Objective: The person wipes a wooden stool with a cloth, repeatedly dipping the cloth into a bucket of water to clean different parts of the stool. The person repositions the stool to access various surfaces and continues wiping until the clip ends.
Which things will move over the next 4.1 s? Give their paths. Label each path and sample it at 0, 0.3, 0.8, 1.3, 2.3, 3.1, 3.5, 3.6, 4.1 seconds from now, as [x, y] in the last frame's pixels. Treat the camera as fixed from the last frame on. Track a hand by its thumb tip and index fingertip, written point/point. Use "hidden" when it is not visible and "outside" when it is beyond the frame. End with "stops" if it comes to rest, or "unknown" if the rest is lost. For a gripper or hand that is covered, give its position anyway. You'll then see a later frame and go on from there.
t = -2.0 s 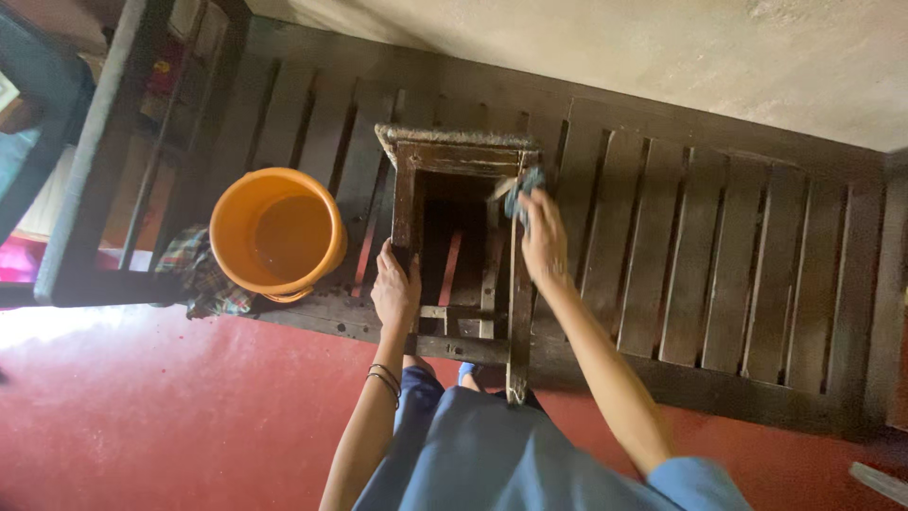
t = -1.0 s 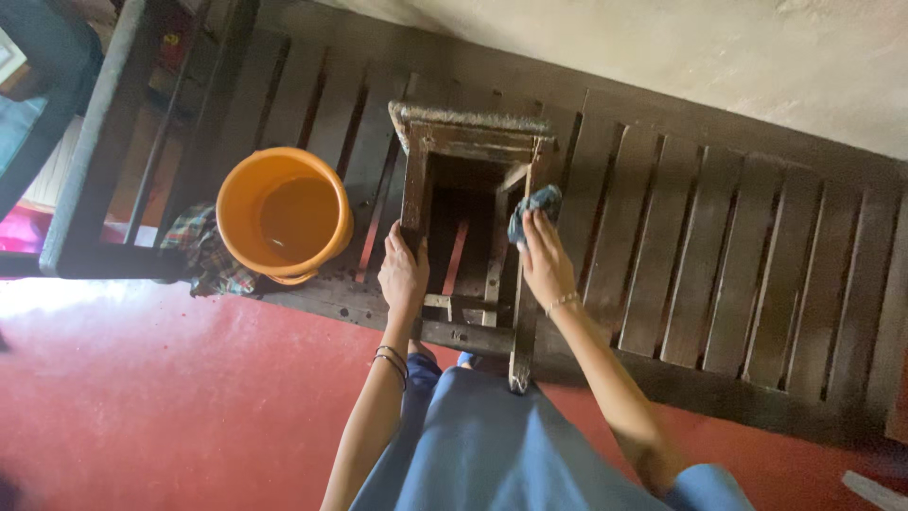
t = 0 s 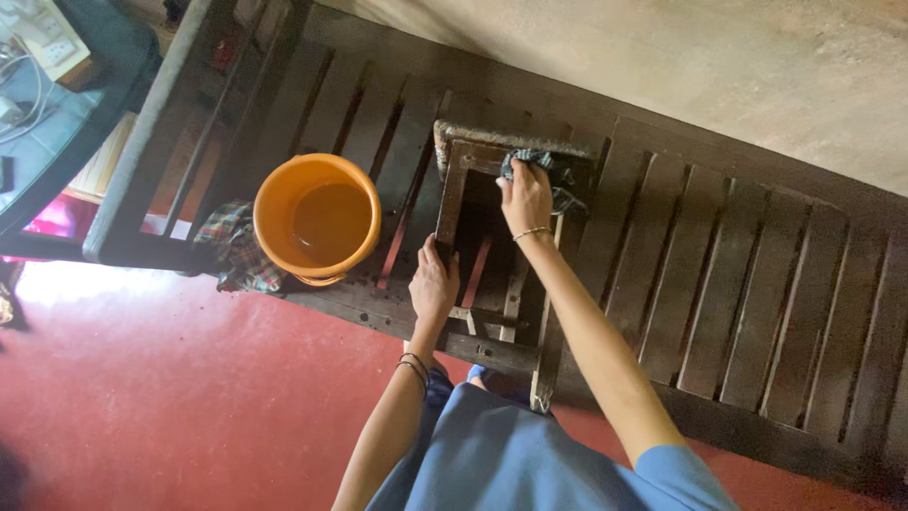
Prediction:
wooden stool: [499, 248] [505, 252] [509, 252] [509, 250] [506, 249] [522, 251] [522, 263] stops
dark blue-grey checked wiping cloth: [539, 173] [462, 192] [474, 164] [456, 166] [540, 172] [581, 277] [599, 218] [590, 245] [580, 300]
left hand: [456, 254]/[431, 235] [458, 258]/[432, 236] [436, 253]/[431, 242] [426, 251]/[422, 242] [437, 248]/[426, 241] [450, 247]/[437, 240] [454, 257]/[442, 249] [453, 258]/[441, 250] [471, 292]/[452, 265]
right hand: [507, 176]/[511, 164] [467, 186]/[468, 174] [443, 197]/[453, 164] [440, 197]/[449, 167] [546, 193]/[537, 187] [556, 304]/[579, 271] [572, 244]/[593, 213] [567, 274]/[584, 247] [574, 321]/[577, 292]

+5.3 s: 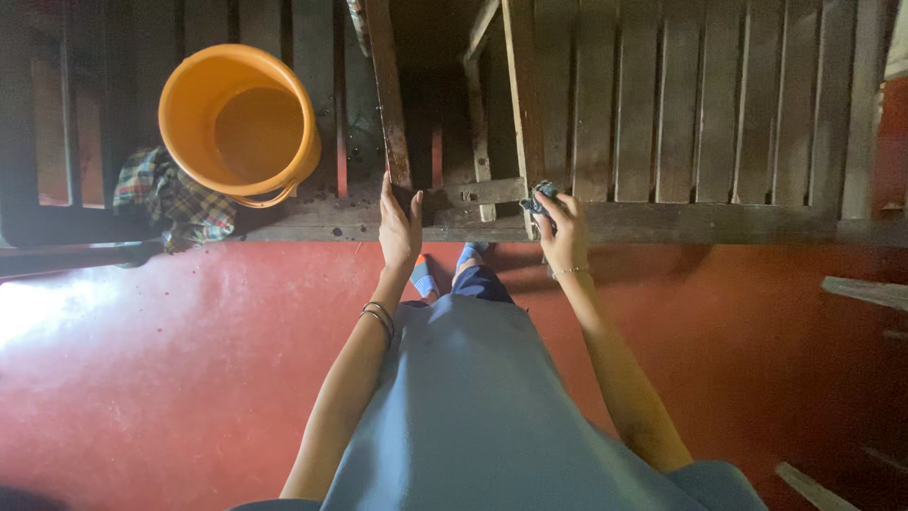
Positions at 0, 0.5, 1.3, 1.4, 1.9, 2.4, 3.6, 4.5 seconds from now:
wooden stool: [457, 92] [471, 89] [451, 92] [446, 90] [464, 97] [456, 93] [440, 90] [436, 97]
dark blue-grey checked wiping cloth: [541, 199] [482, 146] [403, 89] [404, 133] [413, 84] [413, 117] [539, 165] [514, 182]
left hand: [420, 195]/[384, 172] [425, 203]/[384, 167] [413, 128]/[402, 83] [416, 172]/[409, 131] [422, 110]/[407, 70] [421, 136]/[410, 99] [541, 189]/[545, 154] [506, 182]/[499, 169]
right hand: [540, 210]/[538, 189] [502, 122]/[523, 104] [477, 209]/[489, 187] [476, 207]/[488, 186] [483, 218]/[492, 198] [481, 214]/[495, 194] [535, 178]/[531, 164] [523, 191]/[534, 170]

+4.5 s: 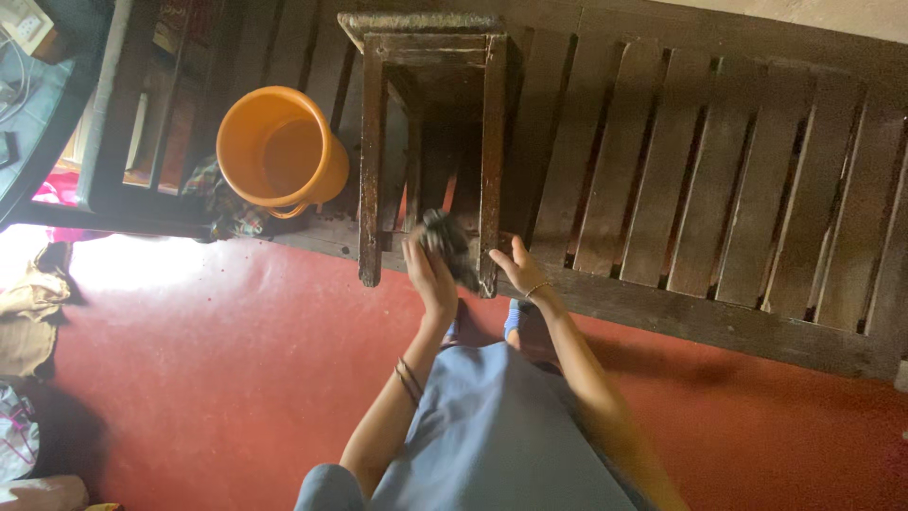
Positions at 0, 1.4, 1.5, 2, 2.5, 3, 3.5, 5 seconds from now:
wooden stool: [430, 148] [407, 137] [407, 137] [407, 137] [409, 125] [407, 128] [411, 130] [407, 121]
dark blue-grey checked wiping cloth: [448, 244] [443, 258] [449, 250] [467, 246] [453, 328] [443, 285] [445, 276] [468, 329]
left hand: [439, 242]/[436, 229] [435, 247]/[439, 242] [429, 237]/[429, 233] [397, 225]/[394, 211] [344, 222]/[318, 196] stops
right hand: [492, 252]/[515, 233] [527, 230]/[523, 231] [512, 228]/[513, 220] [456, 212]/[466, 199] [454, 294]/[454, 290] [440, 269]/[443, 267] [447, 261]/[449, 262] [468, 299]/[478, 292]

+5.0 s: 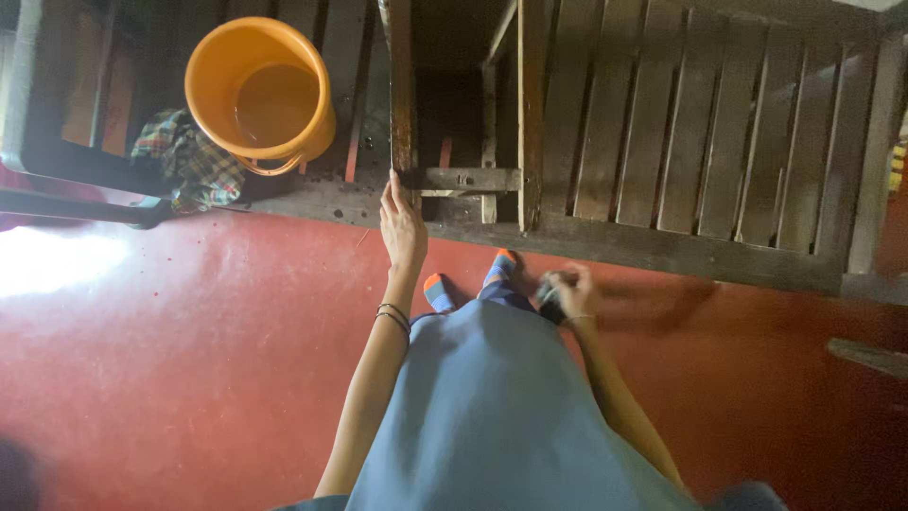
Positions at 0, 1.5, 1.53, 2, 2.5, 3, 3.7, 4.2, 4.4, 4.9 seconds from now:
wooden stool: [463, 82] [473, 92] [474, 91] [469, 91] [464, 89] [481, 88] [500, 74] [464, 89] [460, 103] [476, 93]
dark blue-grey checked wiping cloth: [553, 295] [592, 212] [592, 207] [572, 198] [574, 180] [593, 154] [623, 141] [586, 146] [586, 109] [589, 72]
left hand: [418, 192]/[390, 168] [564, 146]/[537, 114] [564, 146]/[538, 114] [594, 117]/[558, 91] [548, 123]/[511, 97] [542, 110]/[505, 86] [498, 87]/[473, 67] [426, 119]/[408, 116] [424, 154]/[416, 160] [438, 155]/[427, 155]
right hand: [550, 266]/[558, 258] [591, 190]/[599, 196] [591, 187]/[599, 192] [562, 172]/[575, 166] [560, 167]/[566, 165] [575, 136]/[584, 136] [604, 122]/[610, 127] [566, 130]/[576, 130] [560, 94]/[563, 99] [560, 66]/[554, 85]

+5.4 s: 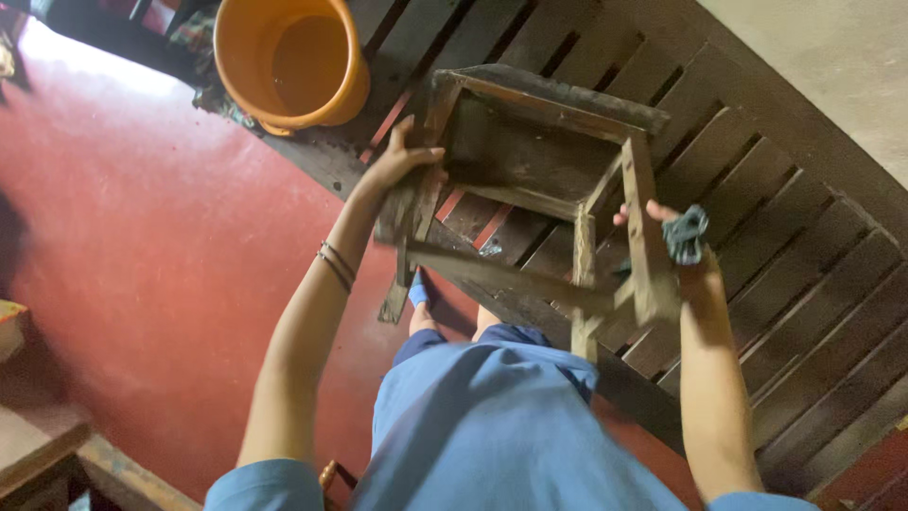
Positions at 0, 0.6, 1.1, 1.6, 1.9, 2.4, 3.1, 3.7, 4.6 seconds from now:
wooden stool: [525, 206] [541, 169] [545, 160] stops
dark blue-grey checked wiping cloth: [685, 234] [681, 205] [696, 249] [283, 112] [336, 74] [326, 84] [396, 119] [384, 108] [353, 98]
left hand: [434, 151]/[425, 131] [431, 61]/[452, 80] [356, 94]/[371, 82] [305, 144]/[296, 126] [341, 115]/[343, 109] [322, 101]/[324, 92] [382, 138]/[388, 135] [378, 144]/[372, 131] [357, 110]/[353, 101]
right hand: [646, 206]/[626, 211] [708, 167]/[686, 167] [761, 235]/[724, 231] [333, 136]/[336, 130] [364, 153]/[373, 147] [365, 163]/[373, 170] [362, 143]/[375, 155] stops

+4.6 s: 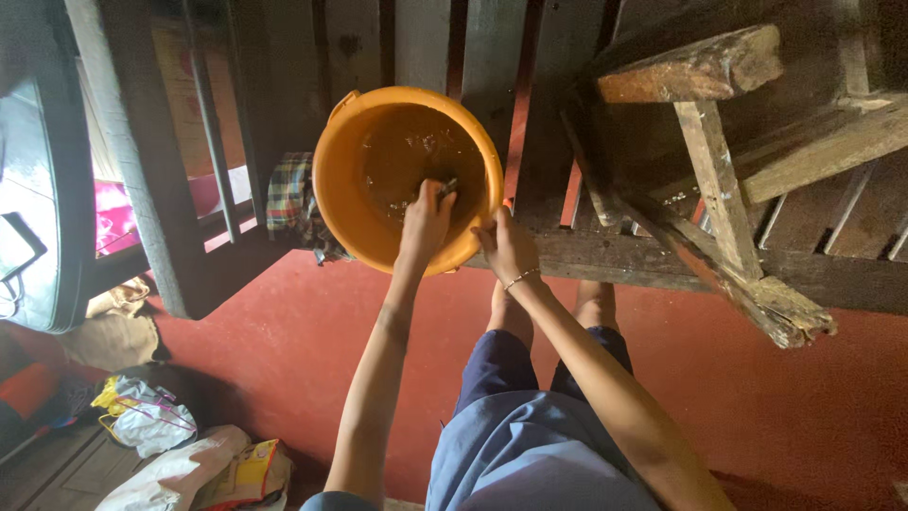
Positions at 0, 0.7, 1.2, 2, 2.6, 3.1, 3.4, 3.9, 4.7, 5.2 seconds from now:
dark blue-grey checked wiping cloth: [440, 189] [455, 238] [480, 177] [445, 227] [448, 219] [433, 225] [426, 225] [413, 243] [410, 232] [405, 265]
left hand: [451, 198]/[441, 190] [443, 255]/[446, 254] [473, 191]/[472, 192] [446, 177]/[460, 184] [409, 207]/[411, 189] [444, 180]/[454, 193] [428, 183]/[439, 182] [374, 195]/[393, 190] [378, 186]/[397, 184] [379, 198]/[397, 227]
right hand: [475, 229]/[493, 225] [467, 194]/[465, 200] [473, 193]/[462, 199] [434, 213]/[425, 216] [429, 215]/[432, 220] [421, 228]/[428, 230] [400, 249]/[416, 245] [408, 240]/[420, 237] [403, 248]/[412, 228] [390, 285]/[408, 279]

